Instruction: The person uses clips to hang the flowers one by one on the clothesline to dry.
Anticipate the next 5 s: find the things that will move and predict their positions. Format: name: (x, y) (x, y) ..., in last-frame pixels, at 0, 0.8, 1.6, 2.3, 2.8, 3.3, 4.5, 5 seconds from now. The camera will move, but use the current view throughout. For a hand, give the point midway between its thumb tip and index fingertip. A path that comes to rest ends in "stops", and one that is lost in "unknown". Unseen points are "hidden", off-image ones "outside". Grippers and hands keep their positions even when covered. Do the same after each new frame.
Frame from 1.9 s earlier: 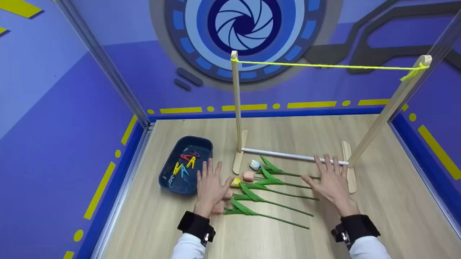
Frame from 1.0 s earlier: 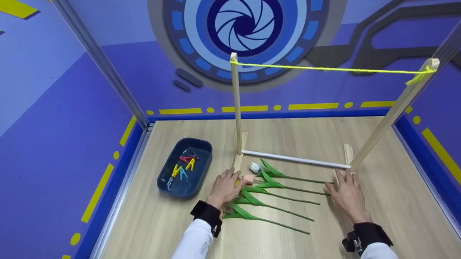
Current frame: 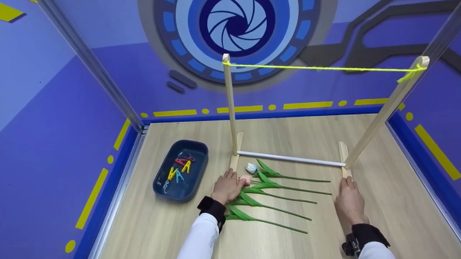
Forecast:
wooden drying rack with yellow line: (291, 159) (282, 159) (276, 160) stops
left hand: (242, 178) (235, 181) (231, 186) (229, 187) (229, 188) (229, 188) (197, 186) (199, 189)
right hand: (345, 189) (336, 184) (330, 183) stops

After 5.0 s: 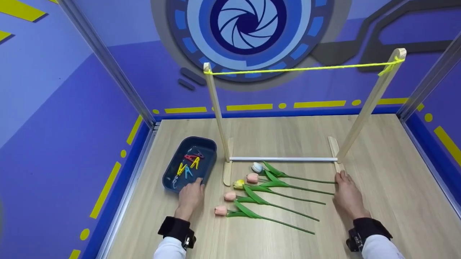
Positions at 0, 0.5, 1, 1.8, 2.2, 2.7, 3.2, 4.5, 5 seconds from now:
light blue clothespin: (188, 171) (188, 171) (188, 171) (188, 171) (188, 171) (188, 171) (188, 171) (200, 172) (196, 170)
left hand: (206, 185) (213, 183) (219, 182) (220, 182) (220, 183) (220, 183) (206, 180) (200, 184) (198, 179)

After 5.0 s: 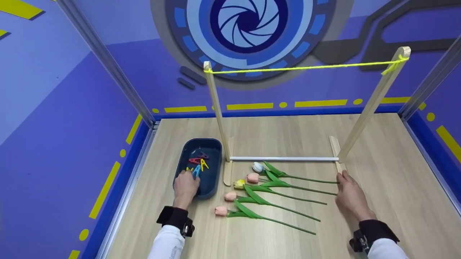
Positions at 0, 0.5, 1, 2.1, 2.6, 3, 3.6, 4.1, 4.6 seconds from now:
light blue clothespin: (197, 171) (215, 169) (242, 172) (265, 183) (265, 183) (269, 180) stops
left hand: (198, 179) (215, 174) (240, 177) (262, 183) (265, 183) stops
right hand: (341, 181) (338, 178) (322, 173) (277, 182) (274, 187) (276, 183) stops

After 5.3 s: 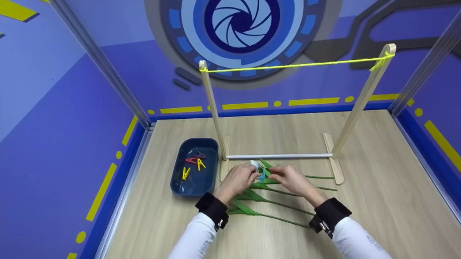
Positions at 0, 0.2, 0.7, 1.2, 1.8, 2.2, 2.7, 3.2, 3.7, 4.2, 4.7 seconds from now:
light blue clothespin: (262, 176) (262, 175) (262, 179) (263, 176) (263, 170) (263, 169) (264, 170) (265, 174) (267, 177) (268, 181) (270, 182)
left hand: (259, 176) (259, 176) (261, 179) (264, 175) (264, 173) (265, 173) (266, 173) (266, 176) (268, 179) (271, 182) (271, 183)
right hand: (270, 175) (268, 175) (267, 178) (270, 174) (273, 168) (271, 171) (273, 172) (274, 172) (271, 181) (274, 185) (274, 185)

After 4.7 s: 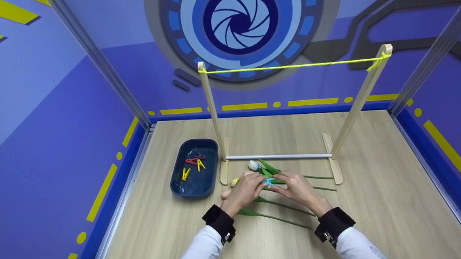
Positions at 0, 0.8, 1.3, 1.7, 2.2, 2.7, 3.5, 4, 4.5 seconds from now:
light blue clothespin: (269, 182) (274, 178) (284, 174) (288, 177) (293, 180) (294, 181) (291, 183) stops
left hand: (270, 184) (264, 180) (254, 177) (258, 169) (274, 170) (274, 176) (258, 177) (255, 186) (253, 183)
right hand: (273, 185) (281, 183) (290, 180) (294, 182) (299, 186) (300, 187) (297, 188) stops

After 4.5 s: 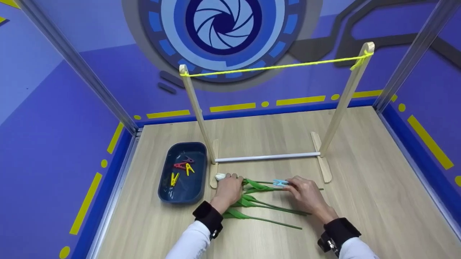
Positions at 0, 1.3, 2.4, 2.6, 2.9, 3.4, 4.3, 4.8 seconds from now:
light blue clothespin: (280, 183) (283, 182) (277, 174) (276, 171) (278, 163) (273, 166) (268, 158) (263, 139)
white artificial tulip: (248, 181) (250, 176) (236, 148) (231, 141) (222, 136) (217, 129) stops
left hand: (244, 185) (247, 180) (241, 150) (235, 144) (228, 139) (222, 134) stops
right hand: (286, 188) (289, 187) (284, 181) (285, 177) (286, 170) (281, 172) (275, 164) (271, 145)

